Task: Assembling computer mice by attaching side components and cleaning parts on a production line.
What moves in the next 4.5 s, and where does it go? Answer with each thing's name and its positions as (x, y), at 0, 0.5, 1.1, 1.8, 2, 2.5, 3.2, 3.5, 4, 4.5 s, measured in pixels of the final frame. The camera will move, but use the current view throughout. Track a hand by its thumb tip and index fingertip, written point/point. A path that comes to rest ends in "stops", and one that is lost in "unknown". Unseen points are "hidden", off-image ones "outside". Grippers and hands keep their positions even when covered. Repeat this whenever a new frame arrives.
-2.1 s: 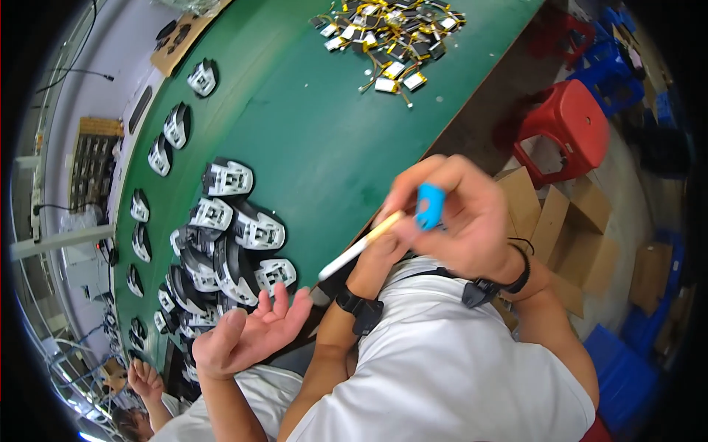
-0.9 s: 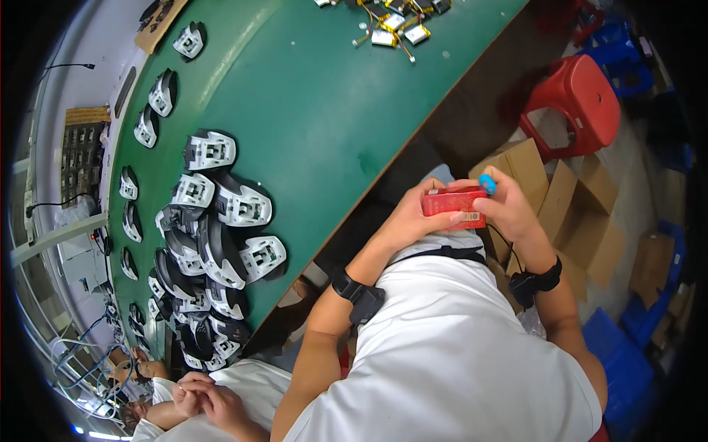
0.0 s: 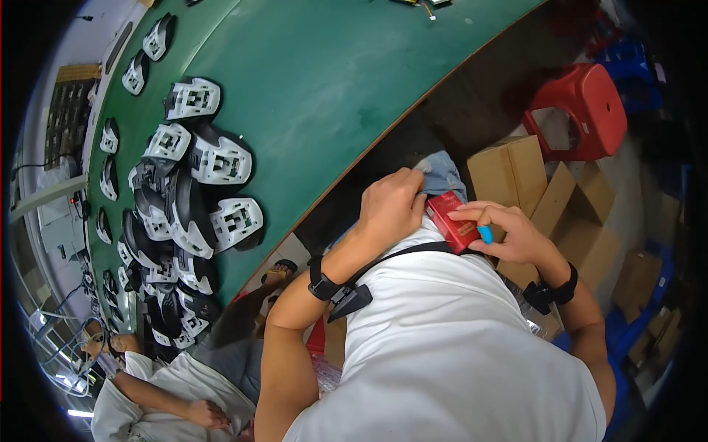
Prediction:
left hand: (421, 197)/(413, 190) (430, 193)/(424, 194) (413, 196)/(407, 193) (353, 187)/(367, 186) (338, 202)/(349, 196) (363, 212)/(373, 216) (355, 165)/(375, 175) (359, 165)/(378, 172) (349, 160)/(353, 155) (347, 168)/(345, 160)
right hand: (472, 250)/(483, 236) (445, 236)/(466, 222) (436, 186)/(438, 167) (391, 218)/(376, 195) (393, 230)/(368, 208) (401, 225)/(368, 223) (389, 207)/(356, 165) (380, 201)/(351, 166) (375, 198)/(345, 151) (357, 218)/(353, 185)

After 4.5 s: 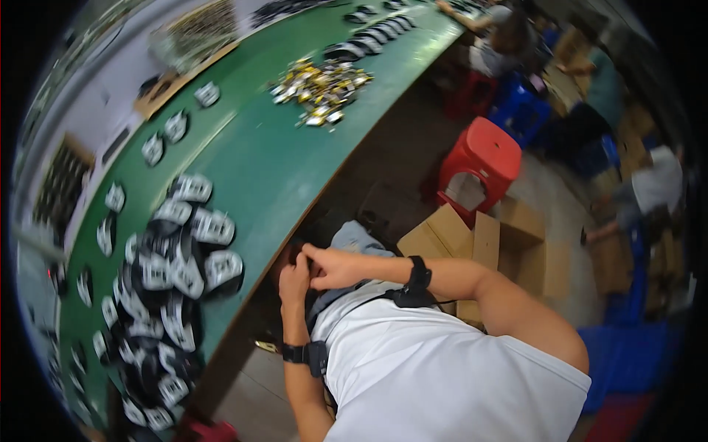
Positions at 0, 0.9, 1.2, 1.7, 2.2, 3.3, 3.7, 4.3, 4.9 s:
black and white mouse body: (207, 94) (207, 94) (207, 94) (207, 94) (207, 94) (231, 79) (196, 100) (206, 89) (157, 90)
black and white mouse body: (177, 126) (177, 126) (177, 126) (177, 126) (177, 126) (177, 126) (176, 118) (191, 114) (134, 127)
left hand: (299, 253)/(296, 251) (291, 283)/(284, 281) (276, 335)/(272, 337) (284, 321)/(279, 318) (286, 329)/(283, 329) (298, 320)/(301, 315) (277, 308)/(272, 302) (289, 353)/(278, 350) (268, 334)/(252, 331)
right hand: (311, 285)/(304, 262) (367, 228)/(332, 245) (196, 137)/(192, 129) (204, 171)/(197, 158) (208, 166)/(199, 153) (213, 78)/(224, 65) (187, 118)/(190, 90) (204, 96)/(199, 73) (158, 98)/(148, 85)

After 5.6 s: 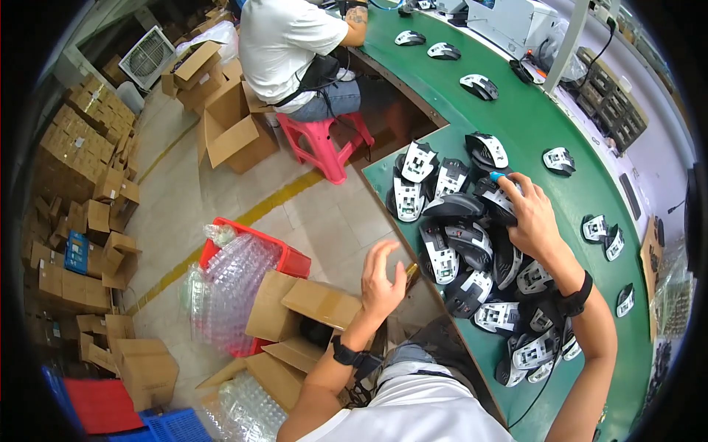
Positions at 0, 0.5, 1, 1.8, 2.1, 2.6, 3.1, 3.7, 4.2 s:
black and white mouse body: (498, 197) (497, 198) (533, 216) stops
black and white mouse body: (625, 299) (625, 299) (625, 272) (622, 234) (620, 237) (622, 256) (628, 295) (613, 307) (612, 309)
black and white mouse body: (614, 242) (614, 242) (614, 242) (601, 248) (601, 248) (603, 258) (609, 299) (595, 310) (597, 308)
black and white mouse body: (595, 229) (595, 229) (595, 229) (595, 229) (589, 235) (568, 185) (575, 191) (577, 205) hidden
black and white mouse body: (559, 161) (559, 161) (559, 161) (559, 161) (559, 161) (562, 168) (565, 174) (557, 190) (569, 176)
left hand: (403, 263)/(398, 247) (444, 227)/(420, 192) (411, 224)/(390, 197) (613, 219)/(612, 193) (593, 252)/(596, 219) (580, 204)/(565, 174) (578, 210)/(572, 170) (587, 223)/(564, 191) (592, 214)/(585, 169)
right hand: (519, 220)/(504, 178) (518, 230)/(502, 183) (610, 238)/(624, 213) (619, 230)/(626, 223) (609, 242)/(626, 228) (612, 263)/(632, 247) (618, 299)/(632, 281) (600, 311)/(626, 296) (598, 314)/(625, 299)

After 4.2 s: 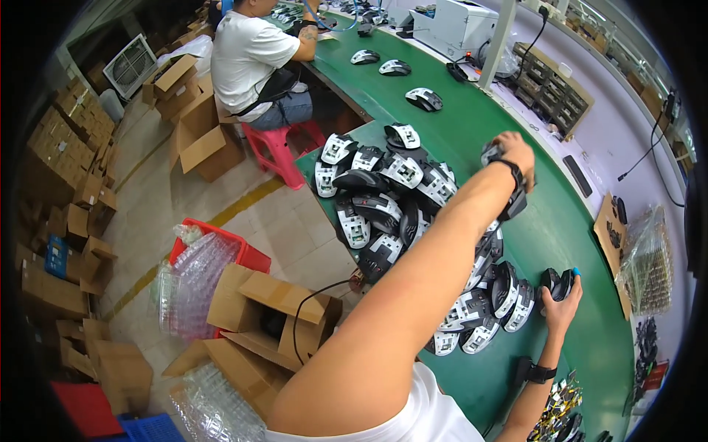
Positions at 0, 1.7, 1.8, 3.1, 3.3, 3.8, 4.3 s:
black and white mouse body: (565, 284) (570, 291) (570, 291) (342, 136) (369, 110) (397, 118) (421, 128)
black and white mouse body: (550, 286) (556, 295) (556, 295) (371, 158) (368, 149) stops
black and white mouse body: (493, 155) (368, 149) (368, 149) (389, 145) stops
left hand: (526, 191)/(517, 151) (389, 145)/(361, 128) (389, 149)/(362, 127) (390, 124)/(379, 109) (388, 128)/(377, 109) stops
right hand: (549, 290)/(579, 273) (557, 295)/(584, 283) (557, 295)/(584, 283) (389, 165)/(366, 131) (408, 145)/(399, 108) (407, 138)/(417, 121) (438, 142)/(449, 124)

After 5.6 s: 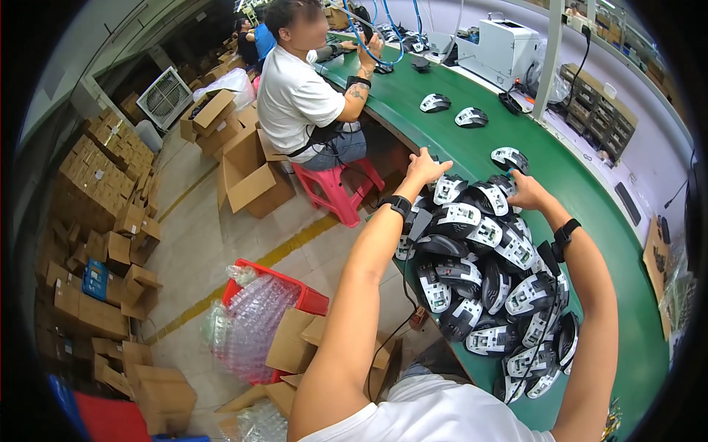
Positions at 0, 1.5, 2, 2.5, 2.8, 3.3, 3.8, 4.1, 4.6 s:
black and white mouse body: (503, 186) (520, 181) (498, 170) (504, 170) (520, 232) (491, 263) (503, 269) (503, 277) (503, 277)
black and white mouse body: (430, 164) (437, 171) (442, 169) (442, 173) stops
black and white mouse body: (490, 197) (490, 197) (498, 194) (511, 193) (526, 258) (492, 293) (503, 304) (520, 333) (500, 335)
left hand: (452, 165)/(421, 149) (455, 168)/(432, 159) (457, 168)/(435, 154) (456, 177)/(439, 159) (457, 172)/(443, 151) (459, 288)/(466, 257) (457, 294)/(464, 266) (465, 323)/(470, 296) (483, 357)/(492, 325)
right hand: (507, 200)/(511, 172) (525, 192)/(530, 171) (496, 180)/(504, 158) (507, 189)/(511, 154) (541, 267)/(529, 224) (504, 287)/(482, 275) (528, 308)/(507, 283) (530, 347)/(521, 326) (536, 351)/(520, 330)

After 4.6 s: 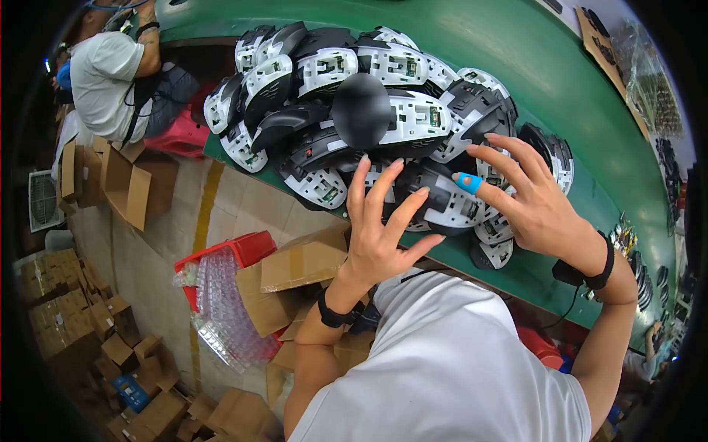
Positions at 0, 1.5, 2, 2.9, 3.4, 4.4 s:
black and white mouse body: outside outside outside hidden (535, 344) (476, 314)
left hand: (437, 233)/(423, 191) outside (401, 10)/outside unknown
right hand: (508, 199)/(469, 181) (568, 198)/(570, 200) (567, 199)/(566, 198) (569, 188)/(568, 188) (569, 179)/(568, 179) (565, 176)/(565, 175)

